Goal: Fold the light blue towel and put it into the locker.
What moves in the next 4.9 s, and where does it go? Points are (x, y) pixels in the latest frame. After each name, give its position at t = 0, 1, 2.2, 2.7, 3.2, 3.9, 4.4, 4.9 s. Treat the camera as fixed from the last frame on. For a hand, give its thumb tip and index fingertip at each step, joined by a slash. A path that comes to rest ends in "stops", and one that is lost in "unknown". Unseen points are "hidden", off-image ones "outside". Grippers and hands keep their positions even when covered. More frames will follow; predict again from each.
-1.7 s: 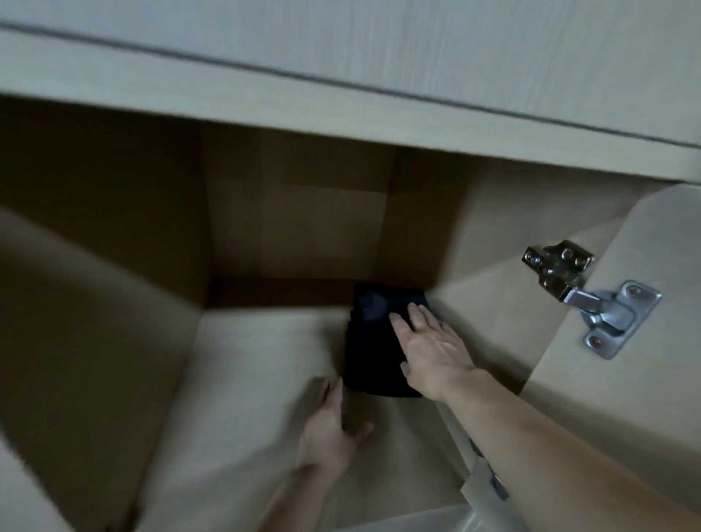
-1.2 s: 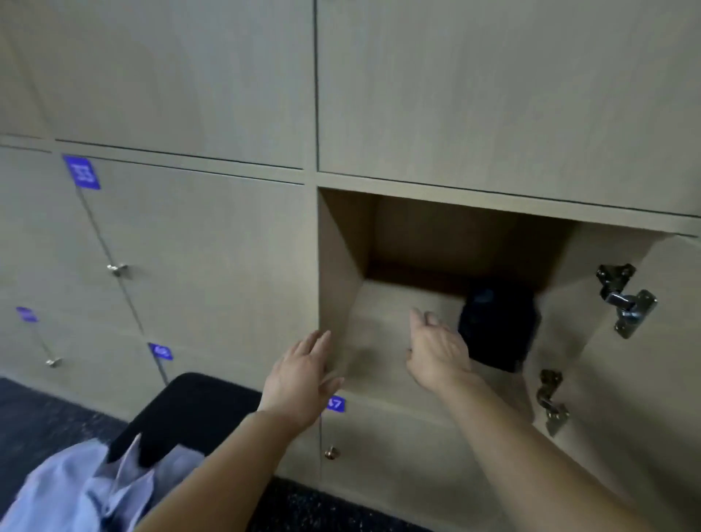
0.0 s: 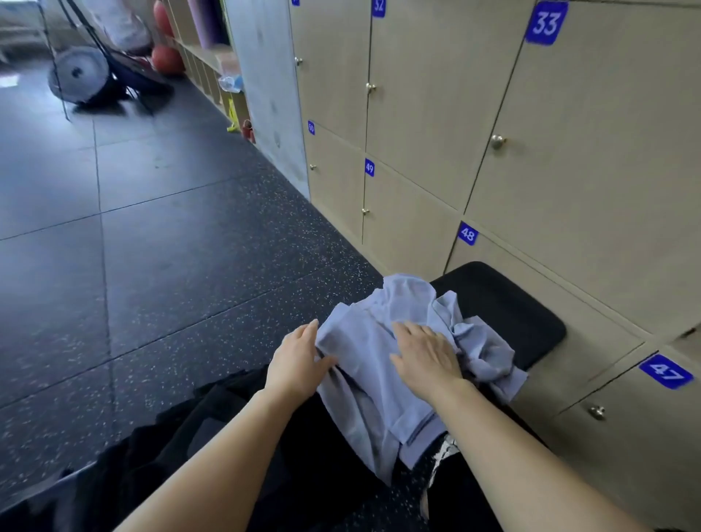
light blue towel: (375, 367) (391, 351) outside outside outside outside outside outside
left hand: (336, 353)/(313, 315) (356, 306)/(344, 304) outside outside outside outside outside outside
right hand: (392, 346)/(394, 330) (405, 310)/(417, 320) unknown

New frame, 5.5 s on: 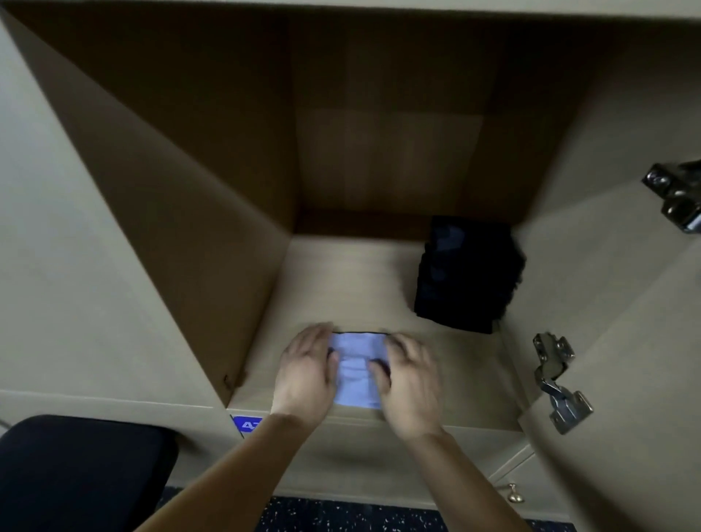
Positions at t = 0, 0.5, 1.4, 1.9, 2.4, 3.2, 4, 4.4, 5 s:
left hand: (334, 350)/(327, 338) (350, 376)/(334, 381) outside unknown
right hand: (372, 361)/(383, 348) (353, 369)/(375, 352) outside unknown

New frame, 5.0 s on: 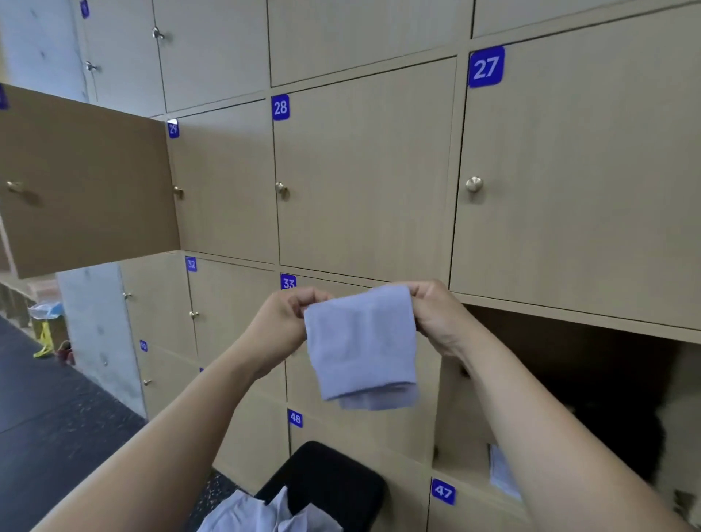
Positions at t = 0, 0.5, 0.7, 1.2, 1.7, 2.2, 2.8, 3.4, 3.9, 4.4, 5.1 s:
light blue towel: (363, 346) (373, 356) (378, 369) (398, 395) (467, 431) (522, 484) (523, 471) stops
left hand: (328, 324)/(333, 325) (339, 322)/(341, 315) (328, 319)/(347, 322) (381, 362)/(376, 373) (459, 389)/(450, 414) (498, 472)/(498, 481) (504, 460)/(505, 464) (519, 465)/(504, 450) (510, 463)/(501, 428) (440, 435)/(428, 394) outside/(179, 526)
right hand: (384, 307)/(365, 303) (406, 319)/(387, 310) (412, 330)/(390, 324) (410, 400)/(411, 392) (487, 437)/(479, 437) (545, 485)/(560, 500) (546, 476)/(547, 477) (521, 463)/(536, 460) (532, 468)/(533, 445) (471, 425)/(480, 396) outside/(264, 513)

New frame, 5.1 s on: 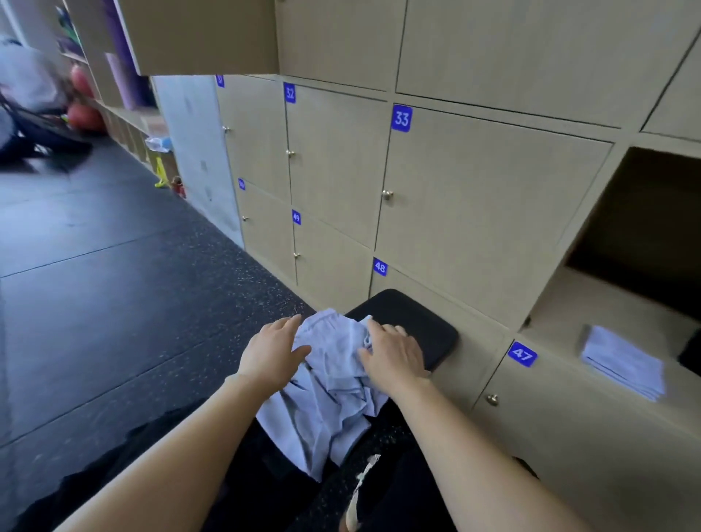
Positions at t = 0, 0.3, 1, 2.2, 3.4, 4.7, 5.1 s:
light blue towel: (334, 349) (334, 349) (340, 346) (461, 123) (493, 151) (545, 224) (606, 291)
left hand: (308, 342)/(298, 311) (312, 340)/(302, 320) (314, 327)/(312, 326) (441, 8)/(444, 42) (458, 69)/(442, 124) (531, 175)/(517, 209) (582, 243)/(559, 273)
right hand: (365, 341)/(368, 319) (352, 330)/(356, 324) (361, 312)/(356, 306) (494, 120)/(485, 121) (532, 99)/(554, 119) (573, 213)/(564, 222) (651, 278)/(669, 311)

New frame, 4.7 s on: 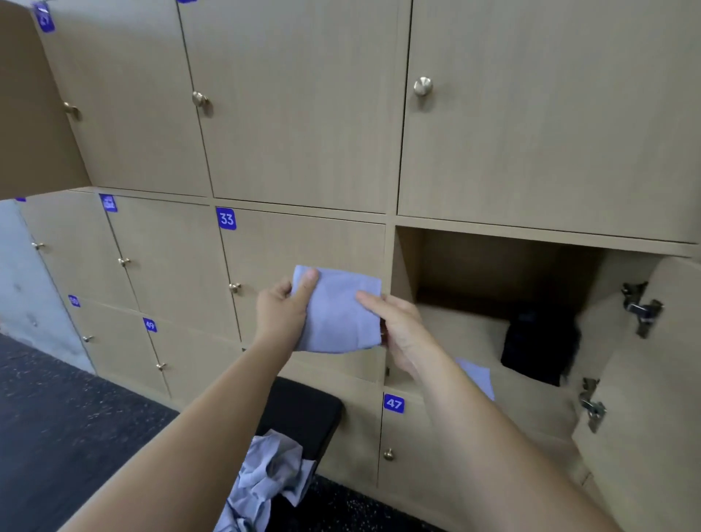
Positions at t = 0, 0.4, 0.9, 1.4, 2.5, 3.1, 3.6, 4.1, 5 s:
light blue towel: (336, 310) (405, 348) (462, 383) (468, 371) (463, 376) stops
left hand: (313, 273)/(309, 305) (376, 313)/(369, 343) (438, 377)/(434, 387) (448, 364)/(450, 366) (460, 380)/(444, 361) (436, 341)/(420, 309) (278, 391)/(262, 360) (124, 493)/(112, 462) (154, 488)/(137, 478)
right hand: (352, 298)/(353, 303) (429, 328)/(443, 354) (488, 391)/(487, 393) (488, 376)/(487, 376) (462, 375)/(471, 369) (455, 339)/(465, 312) (322, 378)/(335, 345) (209, 463)/(221, 440) (183, 457)/(185, 449)

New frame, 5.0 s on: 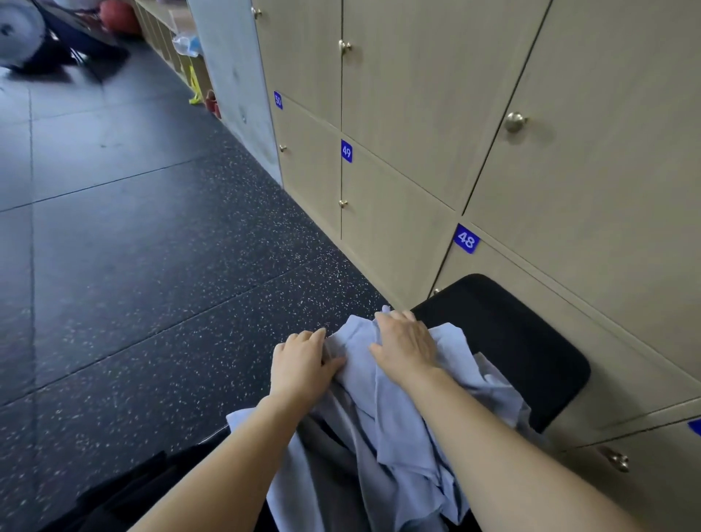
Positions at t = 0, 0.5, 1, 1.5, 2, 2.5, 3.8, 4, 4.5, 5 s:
light blue towel: (370, 378) (388, 356) (681, 308) hidden hidden hidden hidden hidden hidden outside
left hand: (341, 351)/(324, 327) (347, 326)/(344, 329) (690, 160)/(640, 167) unknown
right hand: (377, 336)/(379, 325) (415, 314)/(414, 320) outside unknown

